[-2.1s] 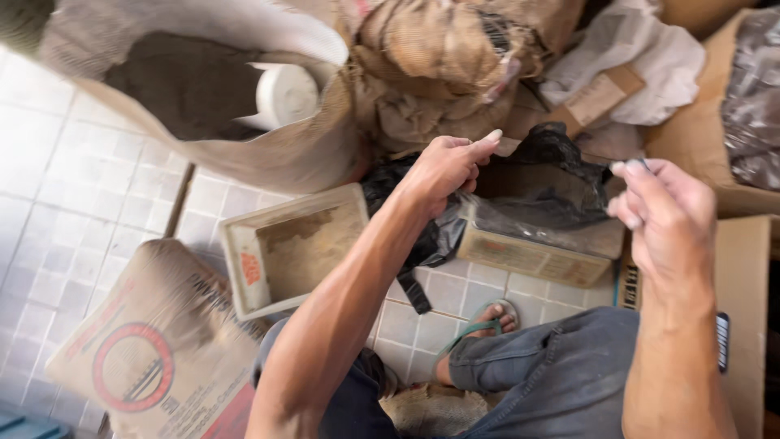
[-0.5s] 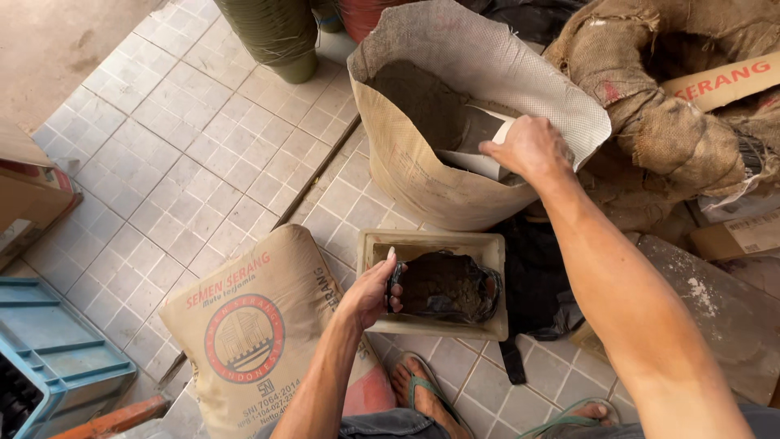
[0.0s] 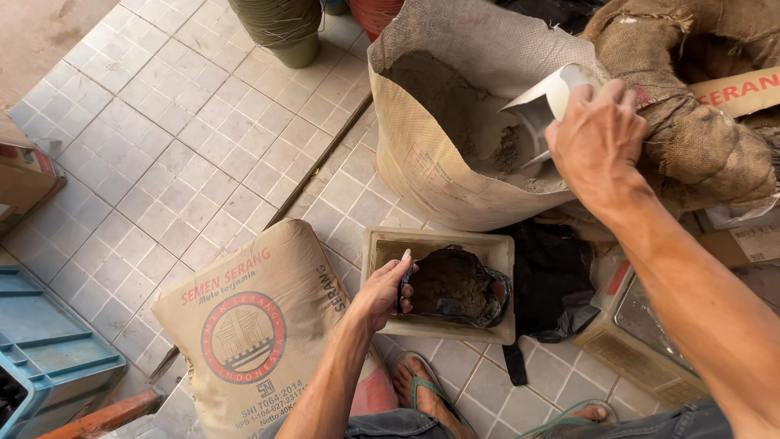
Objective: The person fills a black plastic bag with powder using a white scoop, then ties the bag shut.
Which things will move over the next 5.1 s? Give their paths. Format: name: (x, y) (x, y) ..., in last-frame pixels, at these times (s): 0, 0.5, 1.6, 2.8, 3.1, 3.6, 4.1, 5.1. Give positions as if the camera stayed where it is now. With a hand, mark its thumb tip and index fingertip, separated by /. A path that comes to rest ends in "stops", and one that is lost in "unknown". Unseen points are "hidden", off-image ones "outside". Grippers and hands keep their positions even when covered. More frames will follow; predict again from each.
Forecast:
black plastic bag of powder: (453, 288) (454, 285) (448, 285) (435, 286) (429, 291) (454, 291) (455, 288) outside
white plastic scoop: (546, 112) (521, 119) (541, 99) (462, 266) (473, 270) (594, 120) (504, 138) (504, 138)
left hand: (410, 252)/(413, 268) (412, 253)/(414, 265) (400, 244)/(404, 263) (389, 239)/(403, 255) (391, 238)/(404, 255) (393, 239)/(403, 260) (401, 243)/(408, 258) outside
right hand: (561, 120)/(587, 111) (526, 121)/(549, 109) (591, 116)/(610, 122) (465, 289)/(480, 280) (506, 283)/(516, 281) (680, 172)/(684, 169) (571, 215)/(596, 220) outside

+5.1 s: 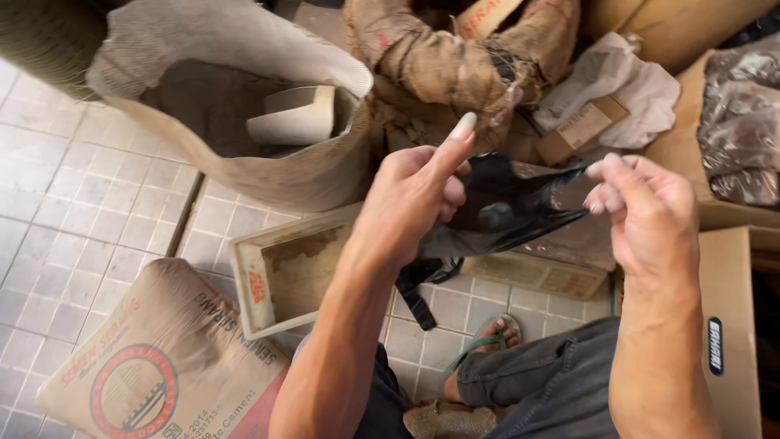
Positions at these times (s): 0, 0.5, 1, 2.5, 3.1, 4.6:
black plastic bag of powder: (512, 207) (617, 193) (595, 196) (382, 241) (249, 296) (293, 278)
left hand: (471, 125)/(470, 174) (600, 133)/(582, 161) (580, 177)/(560, 181) (301, 188)/(265, 228) (238, 229)/(248, 256) (298, 264)/(286, 265)
right hand: (610, 157)/(595, 172) (701, 168)/(701, 181) (628, 181)/(632, 181) (458, 226)/(465, 229) (219, 280)/(238, 279) (297, 273)/(296, 272)

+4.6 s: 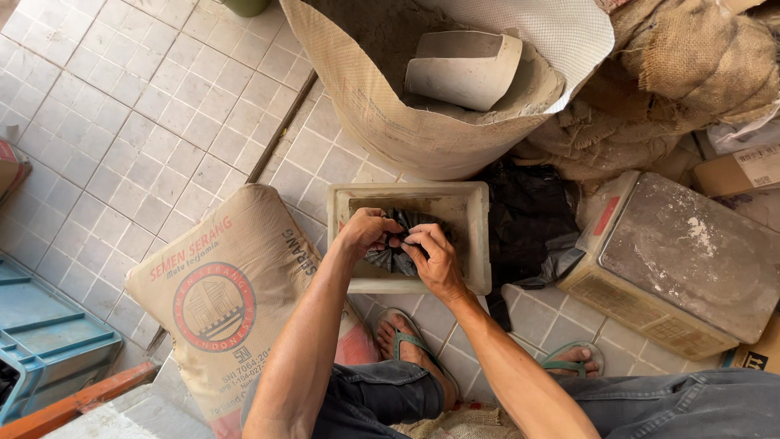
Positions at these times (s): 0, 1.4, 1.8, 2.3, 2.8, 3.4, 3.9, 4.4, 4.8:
black plastic bag of powder: (397, 244) (393, 233) (401, 239) (410, 243) (401, 239) (404, 233) (407, 239) (406, 232) (404, 227)
left hand: (401, 229)/(389, 227) (451, 221)/(440, 240) (444, 223)/(426, 246) (421, 222)/(429, 213) (412, 234)/(428, 200) (417, 233)/(408, 249) (364, 224)/(363, 234) (415, 235)/(411, 239) (421, 253)/(421, 249)
right hand: (406, 242)/(406, 241) (420, 257)/(432, 253) (419, 246)/(421, 239) (431, 243)/(435, 240) (416, 235)/(416, 230) (418, 231)/(418, 234) (451, 254)/(450, 255) (424, 240)/(420, 251) (417, 235)/(416, 243)

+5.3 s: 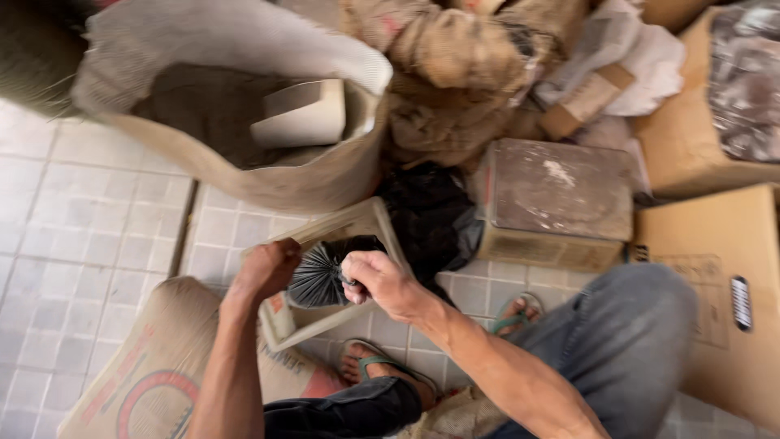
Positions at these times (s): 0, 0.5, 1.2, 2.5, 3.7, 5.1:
black plastic bag of powder: (327, 273) outside outside hidden hidden hidden
empty black plastic bag: (429, 219) (429, 219) (429, 219) (429, 219) (436, 221) (465, 221)
left hand: (296, 255)/(301, 251) (377, 219)/(365, 222) (398, 228)/(383, 225) (336, 167)/(331, 165) (395, 220)/(382, 216) (483, 205)/(457, 201)
right hand: (344, 266)/(350, 282) outside outside (435, 248)/(437, 226) (445, 237)/(440, 238) (474, 187)/(471, 193)

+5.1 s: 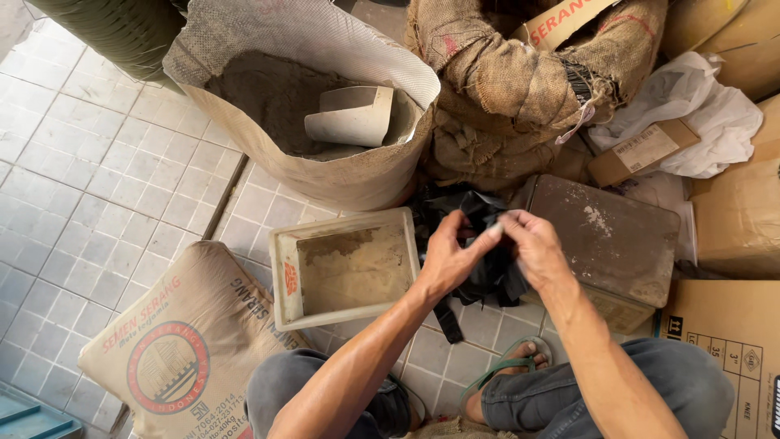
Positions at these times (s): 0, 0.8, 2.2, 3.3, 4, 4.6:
empty black plastic bag: (485, 246) (470, 234) (460, 236) (479, 234) (447, 254) (392, 275)
left hand: (505, 233)/(481, 224) (464, 229)/(445, 232) (464, 227)/(451, 229) (403, 237)/(399, 171) (404, 238)/(395, 227) (382, 251)/(399, 223)
right hand: (502, 214)/(497, 219) (472, 243)/(478, 239) (455, 247)/(461, 241) (577, 195)/(551, 199) (508, 253)/(487, 212) (403, 272)/(399, 266)

